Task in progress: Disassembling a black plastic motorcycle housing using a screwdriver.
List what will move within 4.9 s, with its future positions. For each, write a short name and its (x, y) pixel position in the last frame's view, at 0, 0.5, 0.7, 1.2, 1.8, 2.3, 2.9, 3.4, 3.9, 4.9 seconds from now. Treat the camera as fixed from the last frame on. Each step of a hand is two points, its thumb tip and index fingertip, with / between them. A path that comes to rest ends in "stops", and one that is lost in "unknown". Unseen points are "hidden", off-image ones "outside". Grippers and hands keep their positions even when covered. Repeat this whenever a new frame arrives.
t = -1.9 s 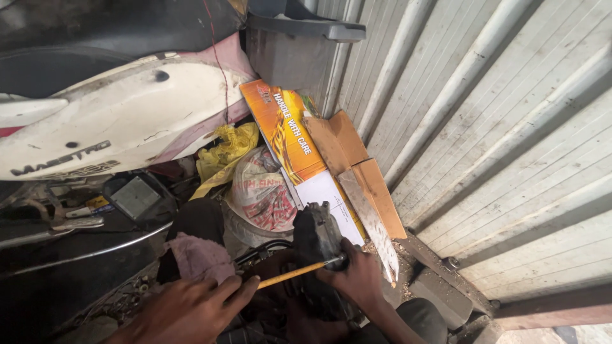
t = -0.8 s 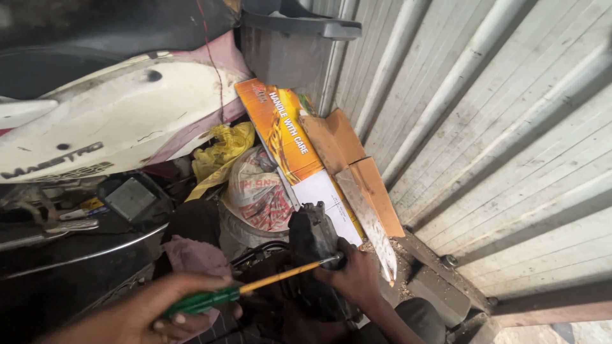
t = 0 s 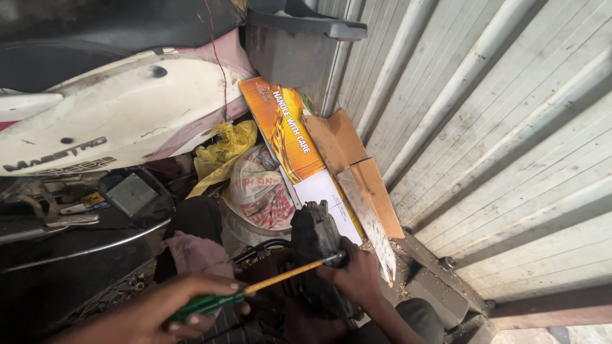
green-handled screwdriver with yellow shaft: (254, 288) (265, 281) (257, 287) (265, 278) (262, 282) (272, 280) (263, 284) (267, 282) (270, 282) (237, 267)
left hand: (245, 291)/(252, 277) (247, 309)/(254, 274) (242, 293)/(246, 298) (241, 301)/(257, 279) (242, 282)/(245, 299) (244, 305)/(264, 277) (243, 295)/(249, 293) (255, 295)/(259, 289) (264, 297)/(262, 278) (221, 288)/(225, 280)
right hand: (320, 271)/(341, 246) (320, 274)/(341, 244) (321, 271)/(342, 242) (323, 273)/(343, 242) (323, 274)/(343, 240) (324, 275)/(343, 245) (323, 270)/(343, 244) (325, 270)/(344, 245) (325, 271)/(344, 249) (317, 258)/(342, 252)

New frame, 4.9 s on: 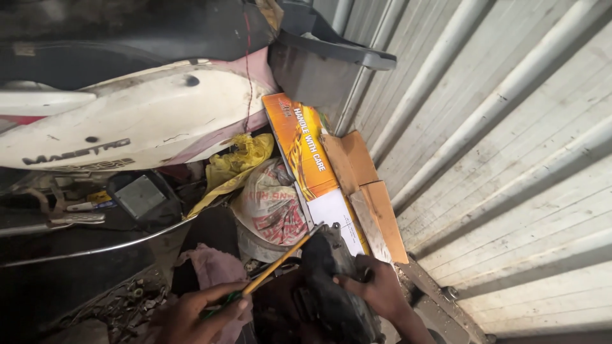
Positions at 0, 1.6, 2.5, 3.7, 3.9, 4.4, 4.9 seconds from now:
green-handled screwdriver with yellow shaft: (258, 281) hidden (235, 316) (221, 294) (219, 295) (220, 285) (252, 259)
black plastic motorcycle housing: (335, 287) (343, 308) (338, 311) (336, 310) (342, 314) (343, 312) (346, 306)
right hand: (337, 280)/(361, 277) (322, 274)/(328, 246) (308, 279)/(316, 250) (305, 267)/(314, 244) (304, 276)/(307, 241) (306, 279)/(307, 248) (330, 269)/(329, 242)

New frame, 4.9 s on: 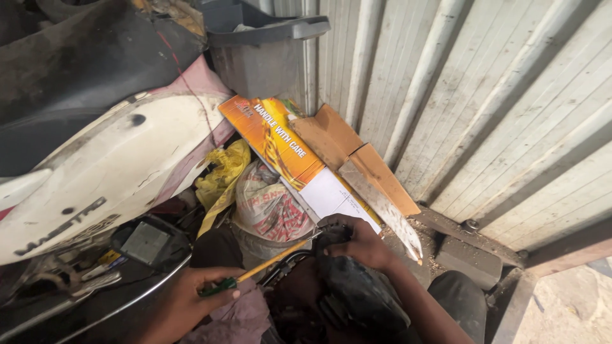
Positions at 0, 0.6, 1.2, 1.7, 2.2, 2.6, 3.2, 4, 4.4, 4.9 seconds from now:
green-handled screwdriver with yellow shaft: (249, 274) (258, 257) (262, 272) (256, 280) (256, 281) (252, 282) (245, 277) (245, 280) (255, 273) (244, 273)
black plastic motorcycle housing: (357, 282) (365, 281) (362, 287) (365, 291) (367, 293) (366, 296) (366, 299) (368, 300) (371, 301) (366, 300)
left hand: (237, 295)/(241, 275) (233, 281)/(246, 256) (242, 289)/(249, 271) (230, 295)/(240, 283) (239, 292)/(242, 286) (236, 299)/(238, 279) (214, 296)/(222, 280) (222, 294)/(225, 287) (225, 295)/(240, 276) (217, 283)/(227, 277)
right hand: (329, 253)/(320, 227) (336, 251)/(329, 225) (337, 255)/(329, 228) (336, 259)/(329, 230) (338, 260)/(330, 232) (337, 263)/(330, 234) (338, 266)/(331, 237) (338, 266)/(332, 237) (340, 269)/(333, 229) (337, 269)/(340, 250)

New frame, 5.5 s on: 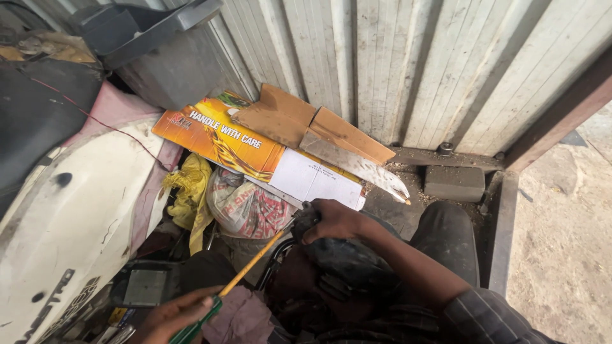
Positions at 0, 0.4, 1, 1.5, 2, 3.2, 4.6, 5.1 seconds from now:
green-handled screwdriver with yellow shaft: (231, 284) (239, 287) (233, 286) (234, 281) (225, 276) (222, 261) (180, 200) (236, 183)
black plastic motorcycle housing: (345, 258) (349, 260) (347, 257) (348, 258) (344, 257) (318, 219) (323, 263) (273, 298)
left hand: (205, 307)/(219, 295) (229, 315)/(227, 290) (217, 298)/(227, 296) (232, 301)/(224, 278) (219, 297)/(215, 273) (258, 310)/(224, 291) (204, 250)/(170, 238) (240, 238)/(216, 220)
right hand: (308, 242)/(308, 217) (314, 248)/(303, 210) (308, 246)/(308, 207) (312, 249)/(309, 204) (310, 246)/(307, 199) (357, 189)/(322, 150) (440, 221)/(427, 226) (319, 184)/(304, 173)

